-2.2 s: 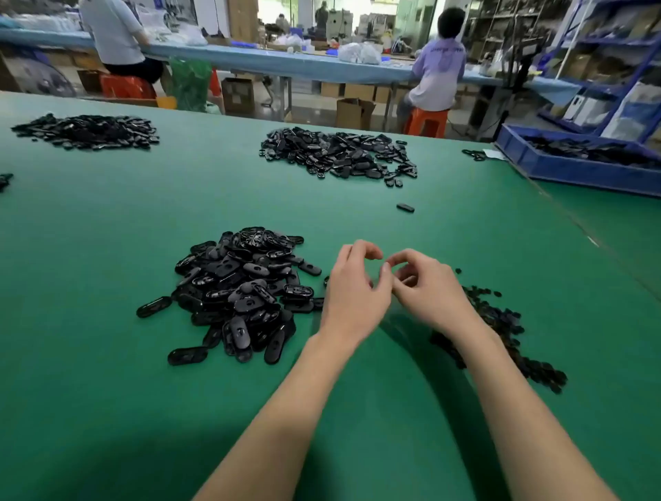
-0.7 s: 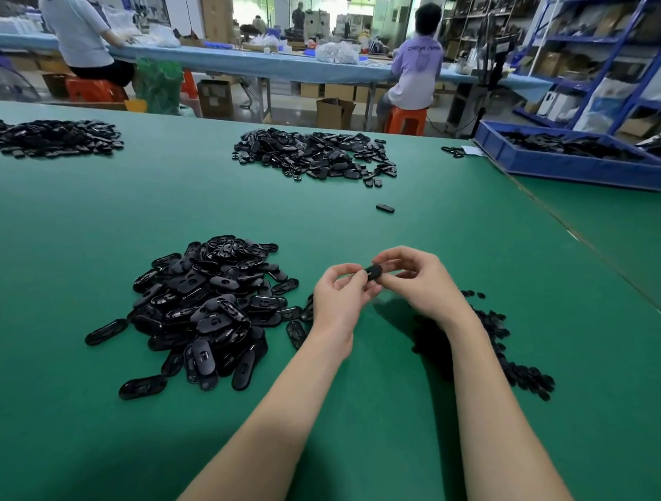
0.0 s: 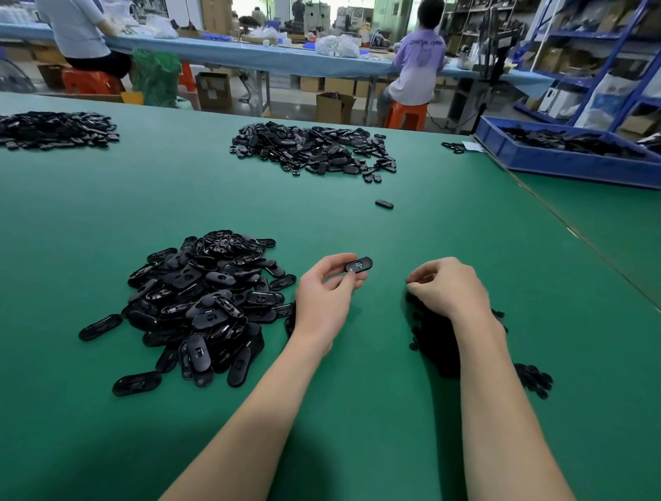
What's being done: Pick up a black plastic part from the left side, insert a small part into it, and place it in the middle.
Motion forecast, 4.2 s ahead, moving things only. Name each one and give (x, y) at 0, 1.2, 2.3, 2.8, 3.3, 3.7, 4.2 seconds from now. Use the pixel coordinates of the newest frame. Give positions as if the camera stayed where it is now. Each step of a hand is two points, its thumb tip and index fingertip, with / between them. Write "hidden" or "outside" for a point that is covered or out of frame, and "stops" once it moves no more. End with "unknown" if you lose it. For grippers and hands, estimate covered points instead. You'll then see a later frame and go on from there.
small black round insert: hidden (389, 260) (361, 265) (360, 262) (358, 262) hidden hidden
right hand: (415, 286)/(408, 282) (389, 260)/(386, 259) (364, 267)/(366, 268) (364, 262)/(363, 261) (360, 261)/(363, 261) (359, 263)/(369, 264) (362, 269)/(368, 272)

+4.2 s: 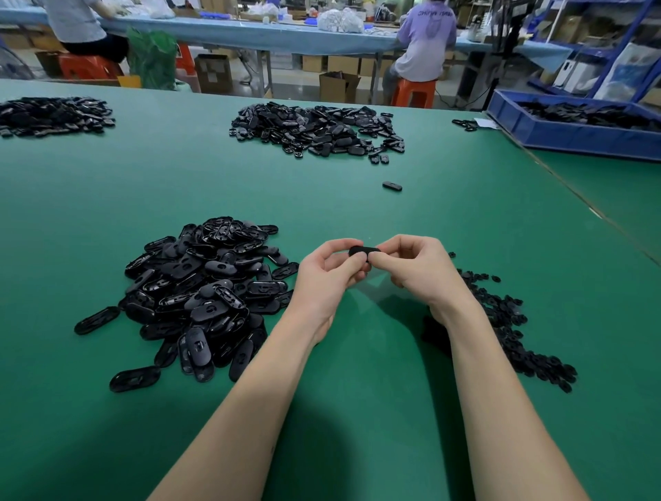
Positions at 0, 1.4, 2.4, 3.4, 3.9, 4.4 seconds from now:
black oval plastic shell: (362, 251) (351, 222) (356, 207) stops
black oval plastic shell: hidden hidden (311, 289) (310, 284) (319, 252) (372, 244)
left hand: (364, 259)/(363, 248) (351, 243)/(341, 231) (376, 270)/(387, 268) (368, 284)/(380, 288) (389, 276)/(393, 277) (382, 253)/(361, 251)
right hand: (370, 256)/(377, 259) (360, 221)/(354, 215) (323, 225)/(328, 226) (309, 275)/(304, 273) (324, 240)/(320, 244) (385, 244)/(379, 242)

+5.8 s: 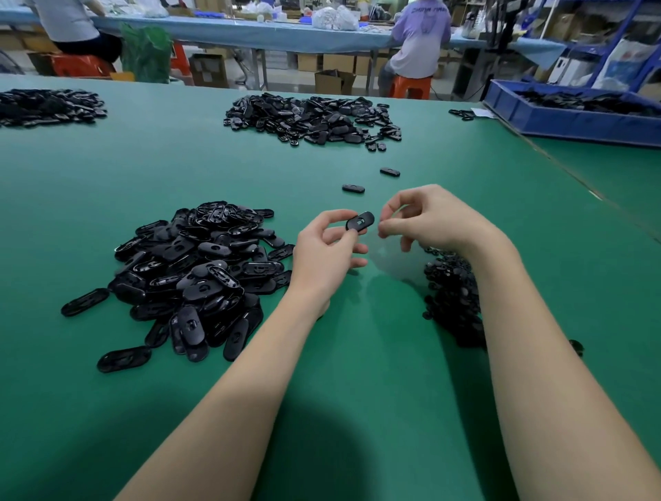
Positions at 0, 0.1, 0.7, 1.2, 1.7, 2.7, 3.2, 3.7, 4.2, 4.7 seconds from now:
black oval plastic shell: (359, 221) (359, 224) (359, 231) (356, 233) (351, 223) (350, 229) (352, 225) (357, 229) (354, 229) (352, 232)
small black round insert: hidden (368, 218) (361, 222) (365, 223) (368, 224) (355, 228) hidden hidden hidden hidden
left hand: (353, 233)/(356, 219) (355, 239)/(355, 223) (350, 219)/(358, 229) (358, 220)/(355, 231) (342, 219)/(340, 220) (348, 235)/(349, 223) (350, 225)/(345, 218) (357, 230)/(353, 223) (358, 237)/(355, 227) (354, 239)/(350, 232)
right hand: (383, 227)/(384, 227) (372, 225)/(377, 224) (365, 225)/(362, 223) (365, 227)/(358, 225) (372, 227)/(372, 223) (357, 230)/(363, 227) (353, 220)/(356, 226) (360, 230)/(364, 232) (363, 235)/(369, 239) (362, 237)/(370, 238)

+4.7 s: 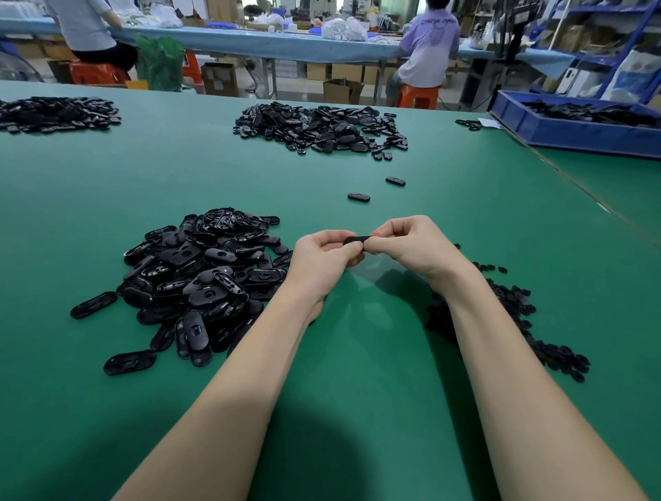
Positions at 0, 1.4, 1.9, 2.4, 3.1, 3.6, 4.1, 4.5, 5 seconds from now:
black oval plastic shell: (356, 241) (360, 197) stops
black oval plastic shell: hidden hidden (305, 269) (338, 214) (380, 235) (368, 231) stops
left hand: (358, 247)/(355, 241) (374, 196)/(363, 210) unknown
right hand: (366, 245)/(374, 247) (376, 234)/(373, 239) (306, 247)/(312, 236) (344, 210)/(332, 198) (397, 223)/(397, 229) (426, 259)/(427, 257) (383, 232)/(382, 231) (379, 229)/(380, 230) (372, 229)/(378, 229)

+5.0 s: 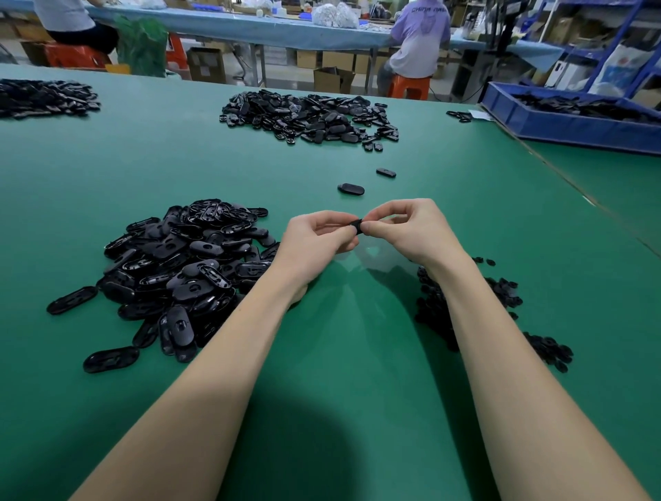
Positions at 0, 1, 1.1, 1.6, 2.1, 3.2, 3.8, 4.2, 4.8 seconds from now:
black oval plastic shell: (356, 226) (348, 223) (347, 224) (345, 224) (355, 200) (348, 196) stops
black oval plastic shell: (270, 251) (270, 251) (270, 251) (270, 251) (270, 251) (270, 251) hidden hidden (330, 234)
left hand: (349, 234)/(357, 224) (346, 232)/(349, 225) (347, 234)/(348, 225) (343, 233)/(344, 224) (347, 202)/(347, 196) (366, 249)/(372, 249) (292, 235)/(296, 224) (278, 245)/(286, 239) (324, 230)/(332, 217)
right hand: (361, 222)/(367, 221) (354, 228)/(360, 228) (353, 228)/(361, 229) (352, 227)/(359, 229) (373, 231)/(374, 234) (385, 223)/(380, 228) (352, 240)/(351, 246) (351, 241)/(351, 250) (362, 238)/(360, 243)

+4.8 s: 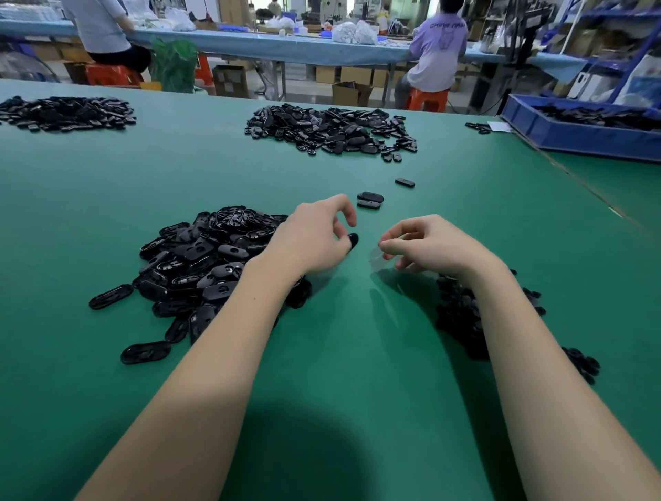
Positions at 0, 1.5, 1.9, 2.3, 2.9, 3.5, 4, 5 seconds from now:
black oval plastic shell: (352, 240) (393, 256) (387, 249) (376, 237) (378, 234) (381, 233) (376, 244) (369, 237)
left hand: (346, 236)/(354, 224) (381, 255)/(379, 249) (376, 249)/(381, 240) (367, 243)/(373, 228) (375, 239)/(379, 223) (372, 235)/(378, 223) (381, 255)/(377, 243) (367, 246)/(371, 233)
right hand: (382, 245)/(380, 250) (431, 279)/(434, 271) (407, 247)/(413, 250) (387, 243)/(386, 239) (380, 235)/(385, 232) (380, 231)/(388, 233) (381, 249)/(389, 246) (378, 237)/(384, 238)

